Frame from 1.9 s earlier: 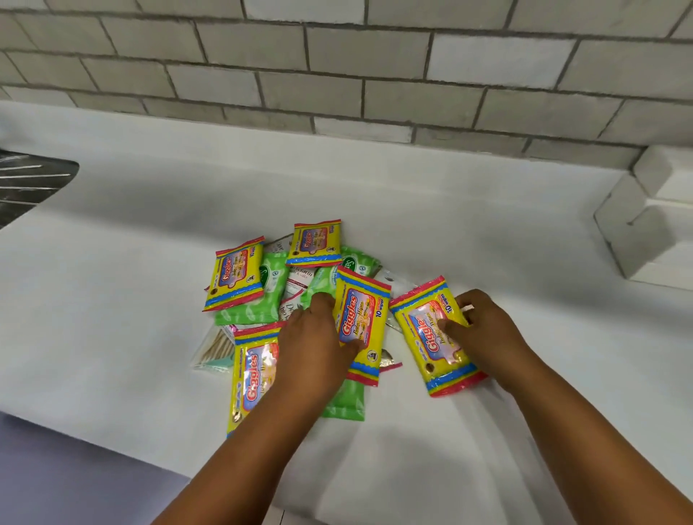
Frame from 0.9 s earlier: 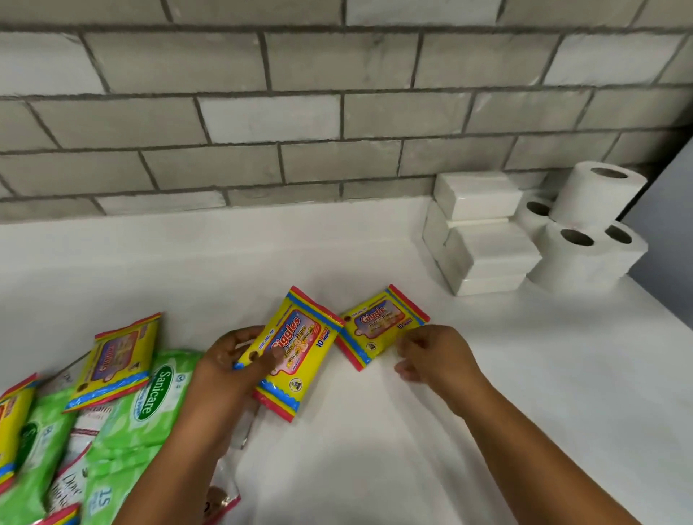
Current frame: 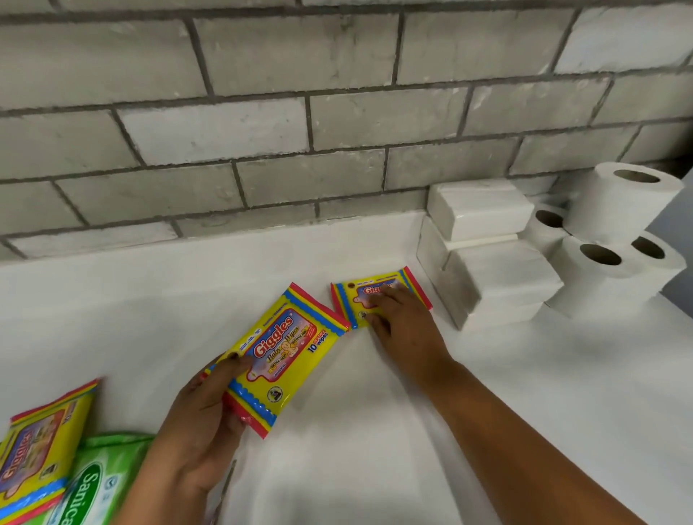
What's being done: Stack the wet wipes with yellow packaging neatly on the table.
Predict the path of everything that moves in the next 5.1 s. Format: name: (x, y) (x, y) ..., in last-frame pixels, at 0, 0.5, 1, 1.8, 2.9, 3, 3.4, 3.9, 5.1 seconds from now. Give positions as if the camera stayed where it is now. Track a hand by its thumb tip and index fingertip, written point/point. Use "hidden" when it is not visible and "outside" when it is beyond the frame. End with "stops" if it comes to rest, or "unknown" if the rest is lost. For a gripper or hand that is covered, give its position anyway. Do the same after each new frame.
yellow Giggles wipes pack: (378, 297) (376, 279) (407, 268) hidden hidden hidden hidden hidden hidden
yellow Giggles wipes pack: (279, 355) (293, 329) (367, 274) (372, 277) (369, 282) stops
yellow Giggles wipes pack: (39, 451) (39, 451) (39, 451) (39, 451) (39, 451) (39, 452) (39, 451) outside (392, 305)
yellow Giggles wipes pack: hidden hidden hidden hidden outside outside outside outside (275, 364)
left hand: (256, 364)/(267, 345) (270, 330)/(278, 319) (354, 265)/(350, 263) (340, 288)/(332, 276) outside outside outside outside (254, 379)/(243, 364)
right hand: (369, 314)/(370, 306) (371, 291)/(374, 281) (382, 299)/(382, 281) (379, 302)/(387, 284) (48, 462)/(96, 437) (17, 464)/(95, 432) (3, 471)/(94, 419) (9, 428)/(32, 413) (383, 307)/(385, 298)

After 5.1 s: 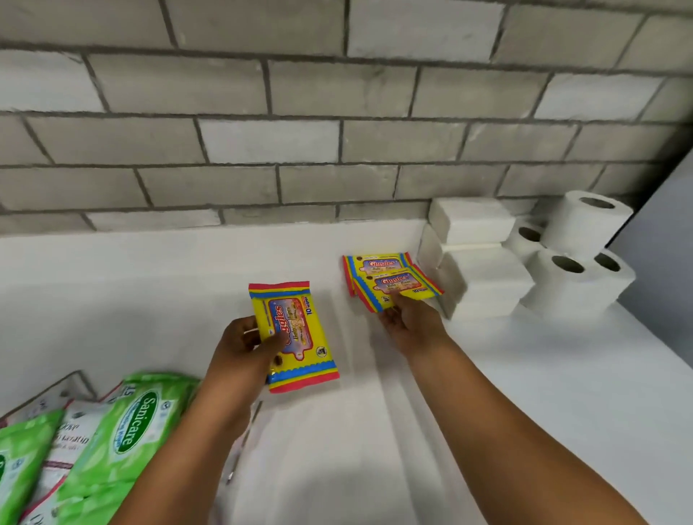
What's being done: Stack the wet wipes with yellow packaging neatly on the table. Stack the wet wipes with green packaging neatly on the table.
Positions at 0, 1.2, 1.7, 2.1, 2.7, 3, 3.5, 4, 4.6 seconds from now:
yellow Giggles wipes pack: (396, 286) (426, 259) (426, 259) (426, 259) hidden hidden hidden hidden hidden
yellow Giggles wipes pack: (293, 334) (345, 273) (380, 262) (377, 256) (394, 261) (388, 264) (379, 261) stops
left hand: (286, 332)/(277, 321) (355, 280)/(335, 276) (349, 274)/(342, 266) (340, 244)/(343, 233) (362, 258)/(350, 263) (360, 268)/(348, 259) (365, 269)/(350, 261) (357, 288)/(349, 286) (186, 405)/(182, 404)
right hand: (387, 292)/(390, 286) (388, 275)/(371, 297) (403, 271)/(401, 272) (397, 274)/(400, 262) (401, 264)/(400, 258) (401, 275)/(393, 279) (394, 287)/(394, 272) (380, 305)/(384, 287) (200, 457)/(205, 410)

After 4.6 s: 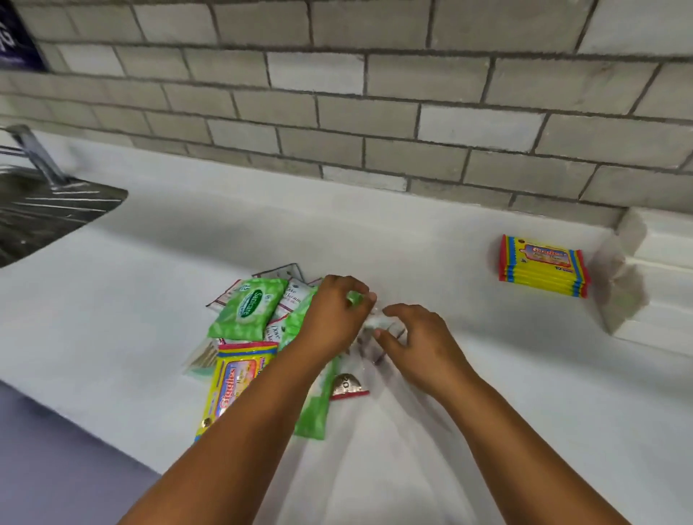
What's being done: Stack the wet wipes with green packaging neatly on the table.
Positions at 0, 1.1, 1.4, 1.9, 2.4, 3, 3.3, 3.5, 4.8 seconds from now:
yellow Giggles wipes pack: (235, 384) (268, 396) (257, 383) (348, 350) (402, 360) (462, 349) (509, 330) (533, 299) (542, 257)
green Sanicare wipes pack: (315, 395) (315, 395) (315, 395) (315, 395) (312, 379) (344, 350) (392, 308) (418, 286) (439, 258)
left hand: (372, 295)/(368, 295) (226, 361)/(225, 350) (223, 343)/(221, 332) (269, 314)/(273, 323) (326, 386)/(285, 335) (344, 338)/(342, 326) (386, 308)/(387, 296) (416, 285)/(412, 278) (442, 260)/(440, 251)
right hand: (376, 328)/(381, 305) (249, 378)/(277, 363) (249, 361)/(282, 329) (343, 350)/(354, 340) (409, 359)/(418, 352) (489, 354)/(491, 347) (539, 336)/(537, 330) (562, 301)/(560, 295) (528, 256)/(532, 250)

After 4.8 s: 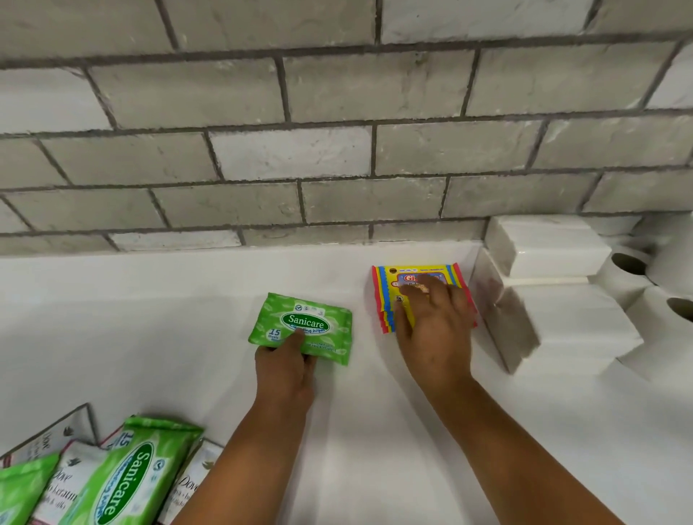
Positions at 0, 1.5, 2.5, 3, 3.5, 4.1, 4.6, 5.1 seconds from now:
green Sanicare wipes pack: (303, 327) (327, 315) stops
green Sanicare wipes pack: (19, 493) (19, 493) outside outside (95, 476) (281, 352) (322, 311) (330, 307)
green Sanicare wipes pack: (130, 476) (130, 476) (126, 486) (99, 483) (209, 440) (386, 408) (431, 407) (416, 400)
left hand: (305, 332)/(300, 319) (252, 399)/(247, 381) outside outside (53, 499)/(64, 466) (281, 363)/(281, 350) (327, 310)/(317, 306) (329, 324)/(333, 325)
right hand: (401, 305)/(404, 292) (293, 396)/(294, 374) outside/(161, 487) (71, 521)/(125, 459) (197, 465)/(234, 434) (400, 425)/(403, 415) (450, 421)/(447, 410) (434, 412)/(433, 403)

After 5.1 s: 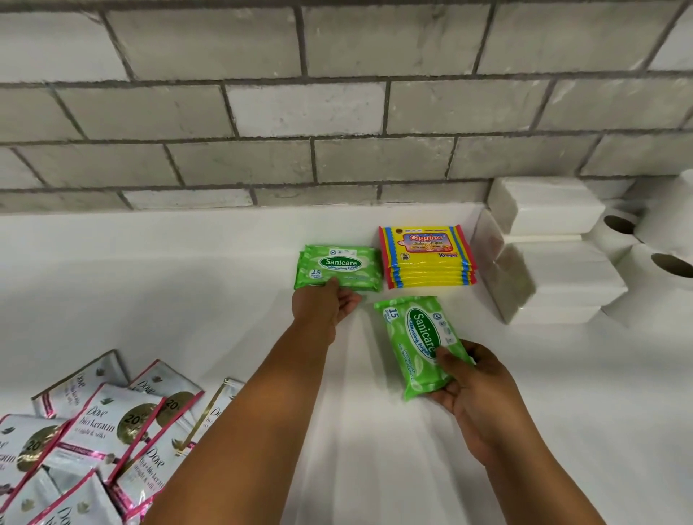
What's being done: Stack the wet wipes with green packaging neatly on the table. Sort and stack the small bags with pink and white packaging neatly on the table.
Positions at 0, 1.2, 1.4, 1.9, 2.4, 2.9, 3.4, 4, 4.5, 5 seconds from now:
green Sanicare wipes pack: (339, 265) (331, 281) stops
green Sanicare wipes pack: (422, 342) (333, 255) stops
pink and white Dove sachet: (106, 428) (106, 428) (106, 428) (106, 428) (106, 428) (106, 428) (96, 430) (110, 416) (164, 457) (212, 414)
pink and white Dove sachet: (78, 507) (78, 507) (78, 507) (78, 507) (78, 507) (78, 507) (78, 507) outside outside outside
left hand: (339, 280)/(343, 281) (316, 256)/(303, 258) (325, 262)/(305, 243) (316, 286)/(306, 251) (252, 322)/(249, 302) (78, 422)/(84, 398) outside (43, 509)/(50, 471) outside/(68, 493) (40, 466)/(38, 440)
right hand: (439, 351)/(438, 345) (352, 269)/(351, 261) (347, 283)/(349, 262) (351, 296)/(348, 262) (282, 345)/(297, 307) (145, 459)/(157, 410) (74, 442)/(136, 380) (107, 415)/(130, 388) (159, 460)/(183, 439) (215, 418)/(221, 404)

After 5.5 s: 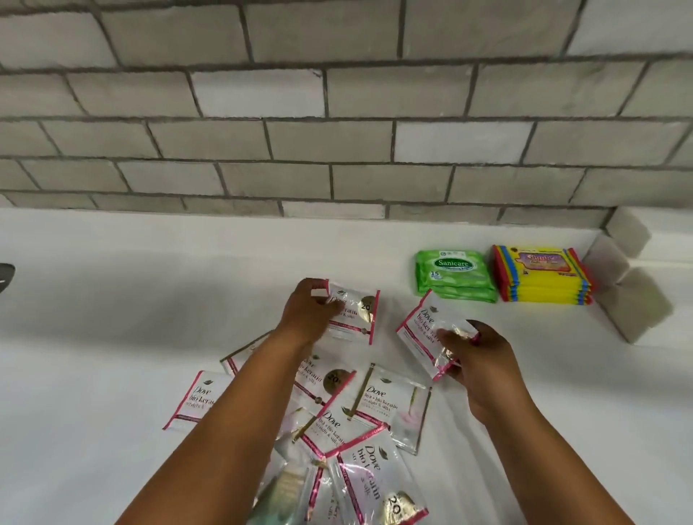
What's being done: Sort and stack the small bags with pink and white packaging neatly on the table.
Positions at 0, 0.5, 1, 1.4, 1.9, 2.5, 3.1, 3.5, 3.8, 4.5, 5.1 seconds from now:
pink and white Dove sachet: (436, 333) (442, 316) (406, 275) (378, 270) stops
pink and white Dove sachet: (351, 312) (383, 266) (374, 260) (374, 260) hidden hidden hidden hidden hidden hidden hidden
pink and white Dove sachet: (377, 482) (377, 482) (377, 482) (377, 482) (377, 482) (377, 482) (369, 477) (373, 468) (386, 444) (410, 354) (392, 269)
pink and white Dove sachet: (323, 377) (323, 377) (323, 377) (323, 377) (323, 377) (323, 377) (323, 377) (323, 377) (318, 382) (321, 361) (335, 284)
left hand: (344, 306)/(333, 288) (373, 273)/(362, 260) (371, 250)/(375, 262) (362, 275)/(356, 267) (360, 278)/(356, 274) (346, 313)/(344, 315) (317, 390)/(317, 389) (268, 379)/(276, 379) (300, 366)/(285, 357) (317, 356)/(306, 339) (324, 285)/(322, 280)
right hand: (438, 333)/(438, 325) (445, 313)/(445, 307) (407, 274)/(415, 259) (383, 263)/(387, 244) (385, 272)/(388, 253) (373, 340)/(382, 323) (346, 497)/(387, 436) (371, 480)/(389, 443) (391, 454)/(396, 428) (413, 358)/(417, 342) (395, 268)/(395, 255)

